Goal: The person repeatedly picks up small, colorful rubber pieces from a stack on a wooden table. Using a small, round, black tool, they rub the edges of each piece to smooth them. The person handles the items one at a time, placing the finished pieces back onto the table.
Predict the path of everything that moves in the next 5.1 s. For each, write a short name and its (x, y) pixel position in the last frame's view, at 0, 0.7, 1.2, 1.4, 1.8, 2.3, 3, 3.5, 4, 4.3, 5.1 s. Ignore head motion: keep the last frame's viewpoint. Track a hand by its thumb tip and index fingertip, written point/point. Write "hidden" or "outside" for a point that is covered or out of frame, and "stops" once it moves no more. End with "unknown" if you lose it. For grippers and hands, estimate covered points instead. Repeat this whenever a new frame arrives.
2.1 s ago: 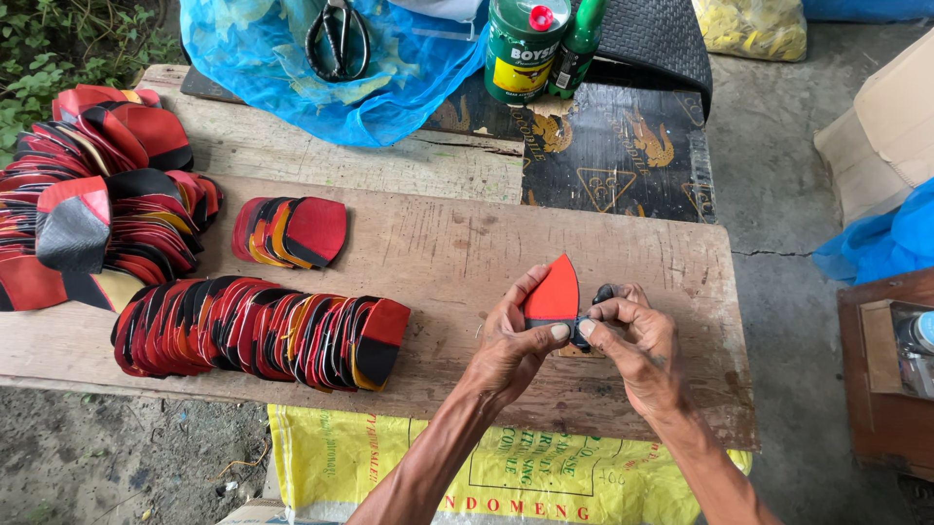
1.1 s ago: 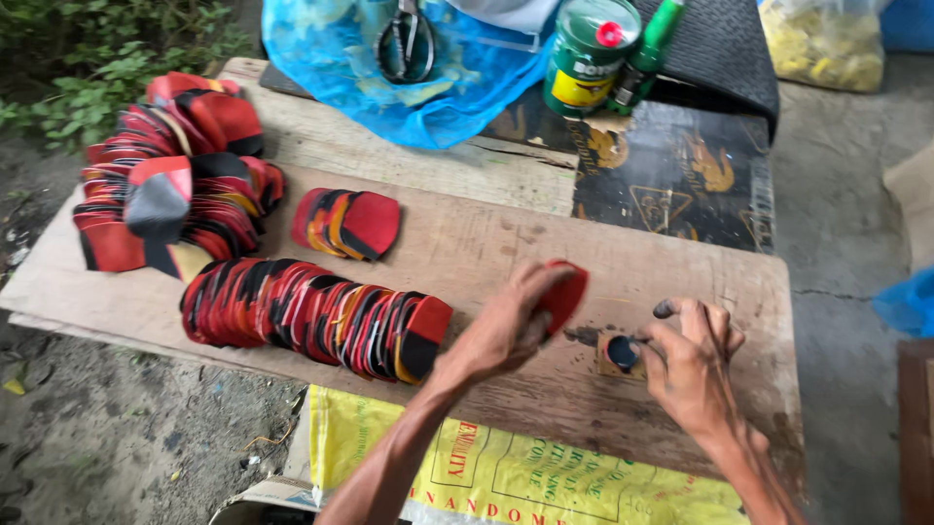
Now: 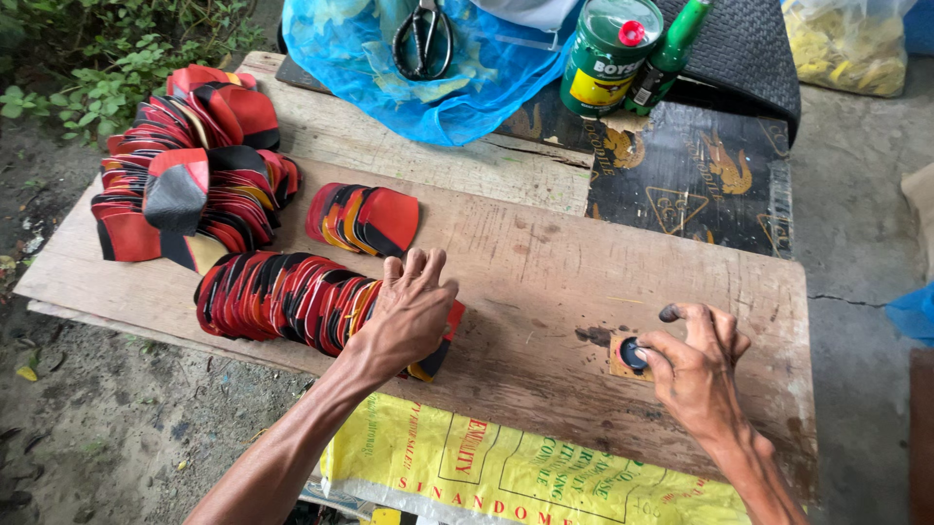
red and black rubber piece: (441, 335) (485, 326) (540, 332) (557, 333) (583, 336) (591, 341) (596, 360) (597, 360) (600, 333) (603, 329) (602, 315)
small round black tool: (636, 350) (632, 342) (634, 348) (650, 351) (636, 332) (620, 341) (642, 323) (640, 327) (629, 340) (624, 345) (618, 348)
left hand: (442, 319)/(446, 289) (493, 309)/(482, 278) (550, 338)/(553, 296) (566, 339)/(571, 299) (589, 341)/(595, 300) (596, 349)/(604, 306) (596, 369)/(611, 327) (596, 369)/(613, 327) (601, 356)/(606, 292) (604, 353)/(608, 288) (604, 334)/(599, 280)
right hand: (645, 356)/(642, 343) (658, 350)/(638, 345) (642, 362)/(643, 352) (652, 358)/(653, 344) (647, 344)/(646, 338) (633, 349)/(628, 342) (655, 338)/(651, 334) (655, 337)/(649, 333) (643, 348)/(638, 343) (637, 350)/(632, 344) (630, 356)/(626, 349)

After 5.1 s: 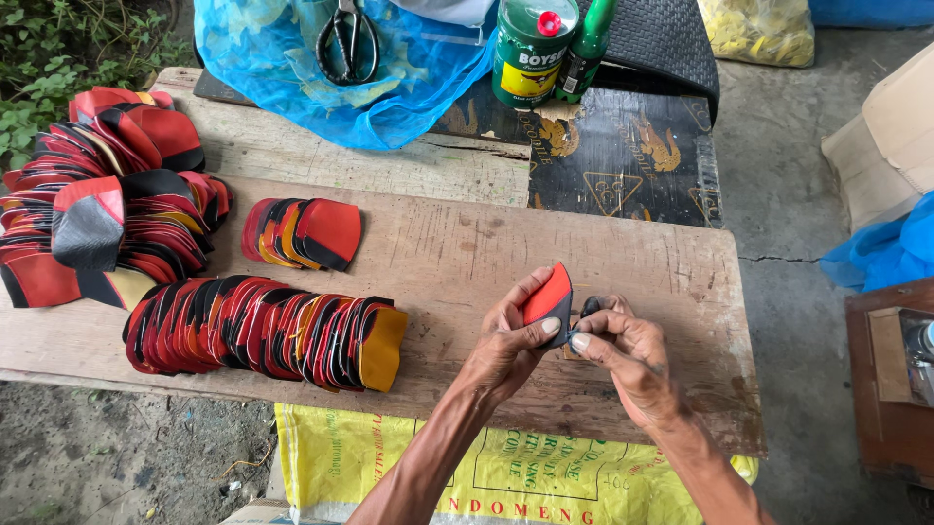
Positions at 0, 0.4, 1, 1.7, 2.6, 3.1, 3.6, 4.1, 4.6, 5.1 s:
red and black rubber piece: (549, 306) (551, 307) (557, 331) (525, 331) (351, 232) (335, 235) stops
yellow rubber piece: (381, 349) (381, 349) (381, 349) (381, 349) (381, 349) (381, 349) (487, 346) (532, 344) (538, 345) (541, 355)
small round black tool: (572, 337) (573, 339) (592, 313) (595, 326) (591, 339) (588, 338) (590, 332) (573, 327) (569, 330) (582, 320)
left hand: (555, 325)/(549, 272) (557, 329)/(551, 273) (554, 363)/(566, 293) (512, 347)/(540, 294) (348, 257)/(347, 212) (391, 323)/(394, 314) (488, 313)/(476, 288) (542, 339)/(545, 300) (551, 341)/(555, 299) (555, 354)/(562, 310)
right hand: (583, 343)/(580, 337) (582, 345)/(580, 340) (602, 324)/(599, 317) (600, 335)/(603, 325) (603, 348)/(597, 336) (601, 347)/(591, 336) (597, 339)/(597, 328) (582, 336)/(581, 329) (579, 338)/(577, 334) (591, 326)/(591, 324)

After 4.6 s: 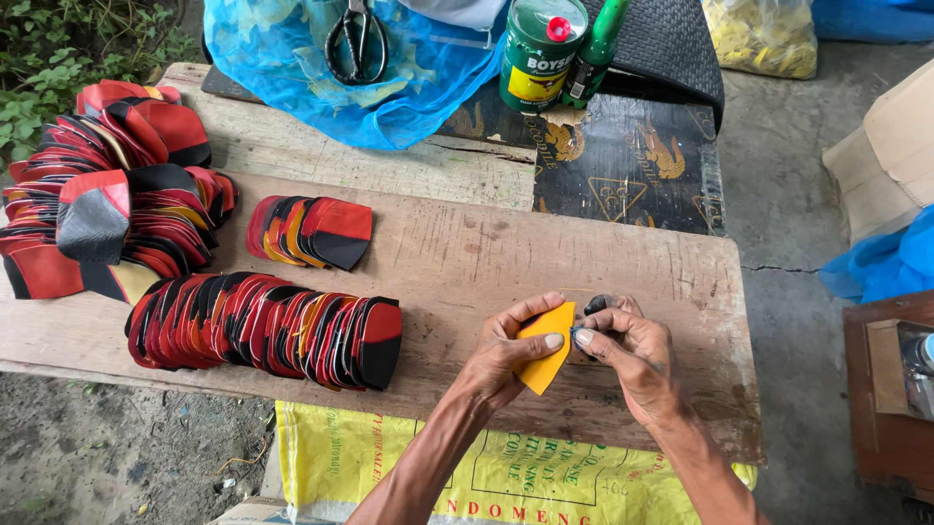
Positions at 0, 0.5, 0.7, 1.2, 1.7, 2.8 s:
yellow rubber piece: (544, 347) (548, 357) (547, 354) (543, 338) (550, 334) (552, 314)
small round black tool: (575, 332) (587, 322) (587, 320) (594, 326) (580, 326) (582, 323)
left hand: (557, 343)/(560, 301) (561, 356)/(567, 312) (560, 354)/(567, 309) (554, 326)/(553, 300) (560, 343)/(564, 297) (560, 338)/(555, 279)

